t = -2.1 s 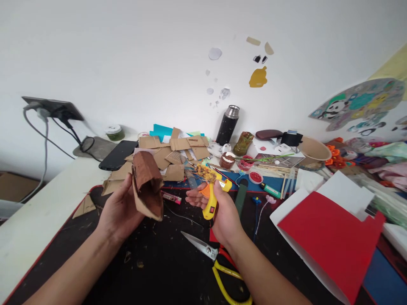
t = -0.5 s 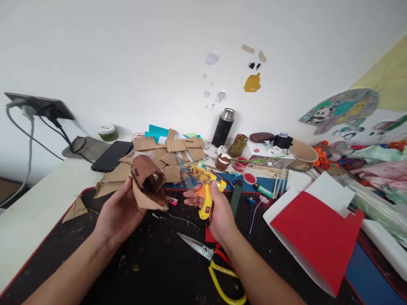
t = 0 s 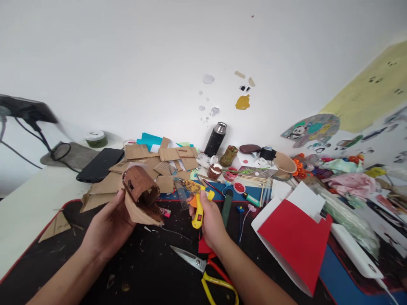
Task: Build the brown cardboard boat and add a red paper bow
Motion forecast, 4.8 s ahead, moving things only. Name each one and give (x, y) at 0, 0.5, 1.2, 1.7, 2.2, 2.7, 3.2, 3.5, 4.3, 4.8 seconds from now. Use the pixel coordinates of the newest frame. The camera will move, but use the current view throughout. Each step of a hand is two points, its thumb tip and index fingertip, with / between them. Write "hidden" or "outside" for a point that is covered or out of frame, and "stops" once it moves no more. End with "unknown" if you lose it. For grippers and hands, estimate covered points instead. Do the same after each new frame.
brown cardboard boat: (141, 196) (153, 200) (153, 201) (154, 202) (153, 202) (151, 201) (153, 200) (141, 194) (147, 197) (148, 199)
left hand: (129, 188)/(133, 175) (147, 195)/(148, 184) (148, 198)/(148, 188) (149, 198)/(148, 183) (151, 199)/(150, 187) (149, 195)/(149, 184) (152, 195)/(150, 183) (140, 187)/(142, 177) (141, 192)/(144, 186) (140, 193)/(144, 184)
right hand: (201, 188)/(189, 208) (202, 190)/(199, 204) (205, 187)/(200, 203) (207, 189)/(198, 201) (205, 205)/(201, 221) (226, 202)/(222, 214) (233, 207)/(228, 214) (211, 236)/(211, 232) (213, 288)/(209, 268) (208, 291)/(204, 267)

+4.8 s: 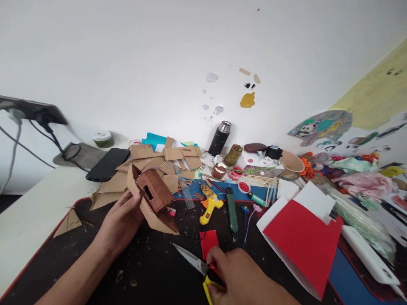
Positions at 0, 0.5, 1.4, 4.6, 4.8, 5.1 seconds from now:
brown cardboard boat: (153, 198) (154, 222) hidden (157, 218) (153, 219) (142, 219)
scissors with red and yellow handles: (207, 271) (198, 243) (175, 237) (219, 196) (218, 196) (212, 201)
left hand: (145, 193)/(149, 183) (143, 203)/(151, 199) unknown
right hand: (213, 290)/(208, 266) (194, 252)/(196, 245) (178, 244)/(161, 235) (210, 185)/(209, 190) (209, 185)/(207, 191) (203, 189)/(201, 196)

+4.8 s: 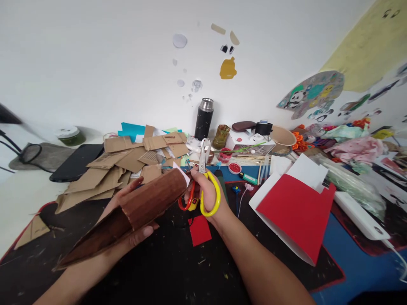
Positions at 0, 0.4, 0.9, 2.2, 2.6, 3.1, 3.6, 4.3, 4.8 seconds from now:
brown cardboard boat: (130, 213) (118, 215) (111, 165) (128, 178) (127, 178) (127, 179) (127, 181) (125, 178) (120, 177)
scissors with red and yellow handles: (202, 179) (194, 185) (189, 190) (181, 194) (180, 194) (179, 195) (179, 196) (178, 197) (176, 197)
right hand: (190, 168)/(191, 175) (182, 173)/(183, 182) (170, 184)/(174, 186) (166, 192)/(174, 198) (165, 192)/(176, 200) (163, 192)/(172, 199) (163, 191)/(175, 200) (161, 194)/(176, 201) (168, 195)/(171, 199)

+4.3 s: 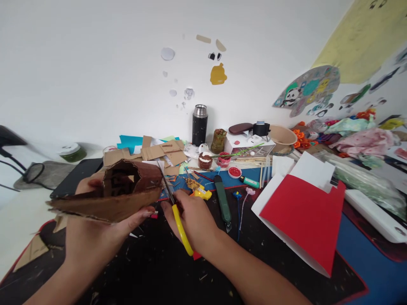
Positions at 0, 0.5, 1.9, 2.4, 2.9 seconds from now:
left hand: (152, 201)/(113, 180) (148, 201)/(111, 181) (148, 202)/(115, 182) (147, 198)/(117, 178) (139, 196)/(114, 179)
right hand: (157, 206)/(174, 212) (166, 206)/(169, 210) (162, 206)/(169, 209) (161, 206)/(168, 209) (143, 225)/(164, 212)

